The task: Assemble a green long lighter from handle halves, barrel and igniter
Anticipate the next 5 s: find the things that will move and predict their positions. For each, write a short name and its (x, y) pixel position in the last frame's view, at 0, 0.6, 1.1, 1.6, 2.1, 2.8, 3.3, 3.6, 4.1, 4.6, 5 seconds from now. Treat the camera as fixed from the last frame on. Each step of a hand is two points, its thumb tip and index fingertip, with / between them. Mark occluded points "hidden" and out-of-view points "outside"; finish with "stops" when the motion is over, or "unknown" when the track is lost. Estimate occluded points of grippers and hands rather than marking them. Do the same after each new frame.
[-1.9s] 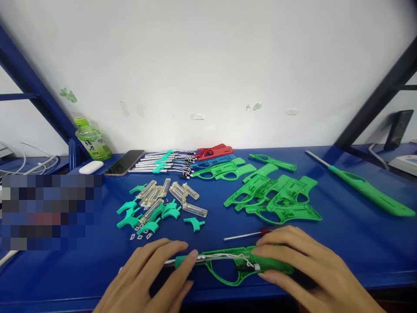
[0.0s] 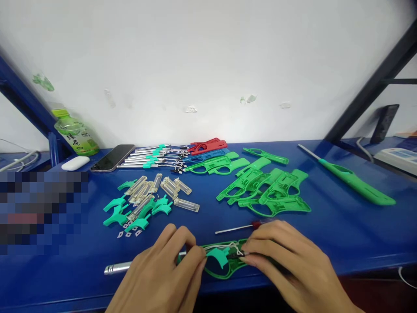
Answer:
metal lighter barrel with teal collar: (147, 263) (142, 261) (150, 251) (152, 246) (157, 240) (159, 240) (160, 239) stops
teal plastic trigger: (220, 256) (225, 258) (227, 256) (226, 253) stops
left hand: (194, 255)/(199, 267) (201, 256)/(207, 264) (199, 258)/(212, 257) (197, 253)/(211, 248) (196, 248)/(212, 242) (194, 260)/(213, 245) (209, 267)/(222, 259) (207, 265)/(222, 256) (205, 260)/(217, 245) (177, 244)/(197, 240) (184, 241)/(196, 244)
right hand: (247, 252)/(243, 255) (248, 256)/(246, 263) (249, 259)/(246, 262) (251, 258)/(244, 259) (250, 258)/(243, 257) (252, 262)/(244, 259) (253, 260)/(242, 257) (253, 259)/(243, 258) (250, 261)/(246, 258) (247, 261)/(239, 246) (246, 260)/(240, 248)

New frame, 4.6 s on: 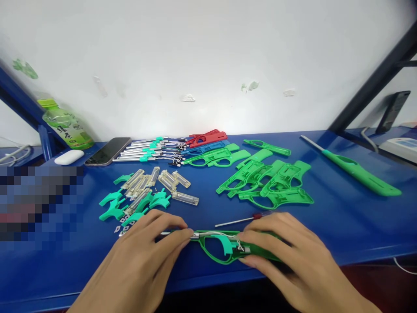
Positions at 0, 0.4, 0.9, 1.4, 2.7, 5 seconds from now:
green lighter handle half with igniter: (237, 244) (238, 245) (237, 246) (230, 256) (230, 256) (240, 249)
metal lighter barrel with teal collar: (164, 234) (161, 235) (159, 237) (159, 237) (159, 237) (137, 237)
clear plastic gas tank: (186, 198) (186, 198) (186, 198) (185, 200) (222, 235) (265, 203)
small metal valve lever: hidden hidden (133, 229) (123, 231) (189, 226) (247, 199)
left hand: (175, 238)/(195, 234) (182, 235)/(194, 239) (141, 211)/(148, 208) (131, 223)/(133, 225) (170, 237)/(184, 234) (177, 240)/(200, 242)
right hand: (247, 254)/(239, 240) (246, 253)/(240, 241) (250, 248)/(244, 240) (190, 207)/(196, 203) (224, 245)/(210, 241) (261, 214)/(256, 208)

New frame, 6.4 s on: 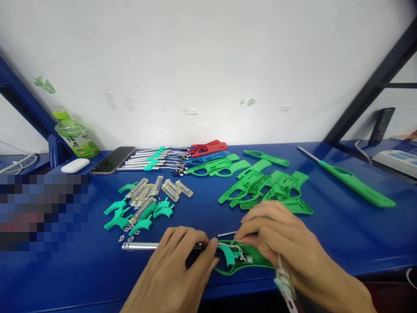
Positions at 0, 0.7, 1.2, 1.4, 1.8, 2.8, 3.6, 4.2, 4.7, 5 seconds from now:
green lighter handle half with igniter: (244, 256) (243, 251) (245, 251) (245, 253) (246, 254) (262, 253) stops
metal lighter barrel with teal collar: (154, 246) (145, 265) (145, 264) (148, 259) (150, 256) (167, 251) stops
teal plastic trigger: (228, 254) (231, 251) (232, 251) (232, 252) (232, 254) (243, 254) hidden hidden hidden hidden
clear plastic gas tank: (284, 276) (263, 252) (266, 263) (266, 265) (280, 268) (275, 232) (273, 233) (276, 234) (273, 235) (271, 237)
small metal valve lever: (291, 305) (263, 272) (268, 289) (269, 290) (283, 293) (261, 236) (259, 239) (261, 239) (253, 250) (253, 251)
left hand: (205, 259)/(220, 250) (207, 259)/(223, 248) (209, 256)/(222, 244) (207, 260)/(224, 252) (198, 269)/(218, 253) (233, 237)/(249, 232) (239, 239)/(250, 242) (239, 240)/(248, 241) (239, 242)/(249, 243) (240, 244)/(250, 244)
right hand: (248, 240)/(247, 252) (251, 229)/(253, 248) (250, 232)/(258, 253) (249, 229)/(260, 252) (260, 235)/(270, 255) (273, 229)/(272, 236) (269, 231)/(272, 240) (272, 231)/(273, 240) (268, 237)/(268, 240) (263, 240)/(267, 238)

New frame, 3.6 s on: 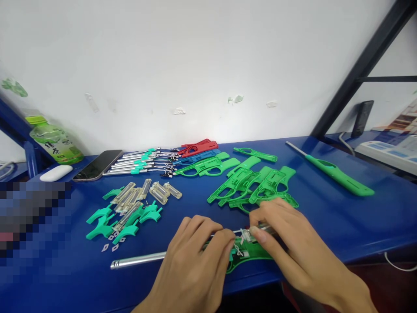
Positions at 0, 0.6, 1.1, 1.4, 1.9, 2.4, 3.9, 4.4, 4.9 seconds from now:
clear plastic gas tank: (258, 230) (261, 232) (258, 232) (256, 235) (255, 237) (255, 233) (258, 234) (258, 236) (259, 240)
small metal valve lever: (244, 237) (246, 237) (239, 249) stops
left hand: (226, 239)/(236, 242) (225, 240)/(234, 241) (225, 243)/(235, 243) (226, 244)/(235, 244) (222, 245)/(235, 244) (224, 240)/(234, 242) (208, 260)/(220, 249) stops
right hand: (254, 229)/(257, 238) (256, 229)/(259, 238) (253, 235)/(254, 238) (249, 239)/(253, 236) (247, 245)/(250, 241) (252, 235)/(254, 237) (252, 232)/(250, 232) (253, 238)/(246, 232) (256, 241)/(244, 241)

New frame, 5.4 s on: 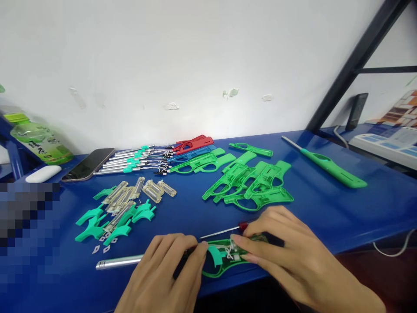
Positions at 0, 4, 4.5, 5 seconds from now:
green lighter handle half with igniter: (232, 255) (220, 267) (220, 267) (227, 259)
metal lighter barrel with teal collar: (136, 259) (118, 265) (118, 265) (103, 266)
green lighter handle cover half: (265, 178) (230, 255) (224, 253) (229, 252)
right hand: (251, 253)/(235, 244) (272, 248)/(258, 238) (258, 259)/(236, 228) (243, 263)/(231, 235)

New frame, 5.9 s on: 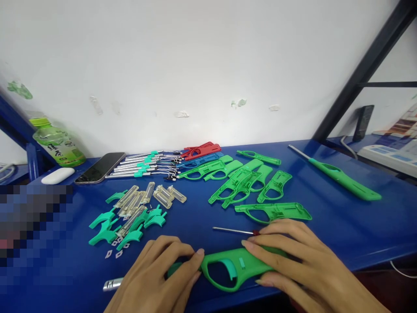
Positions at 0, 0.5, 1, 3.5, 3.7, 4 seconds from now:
green lighter handle half with igniter: (245, 270) (246, 270) (245, 270) (241, 281) (231, 272) (230, 269)
metal lighter barrel with teal collar: hidden hidden (146, 275) (109, 306) (121, 278) (122, 278)
teal plastic trigger: (230, 268) (230, 268) (230, 269) hidden hidden (210, 269)
green lighter handle cover half: (246, 263) (247, 263) (245, 263) (240, 273) (233, 262) (233, 261)
right hand: (263, 276)/(244, 247) (271, 267)/(245, 244) (270, 261)/(248, 246) (262, 278)/(248, 258) (257, 269)/(244, 247) (259, 268)/(245, 243)

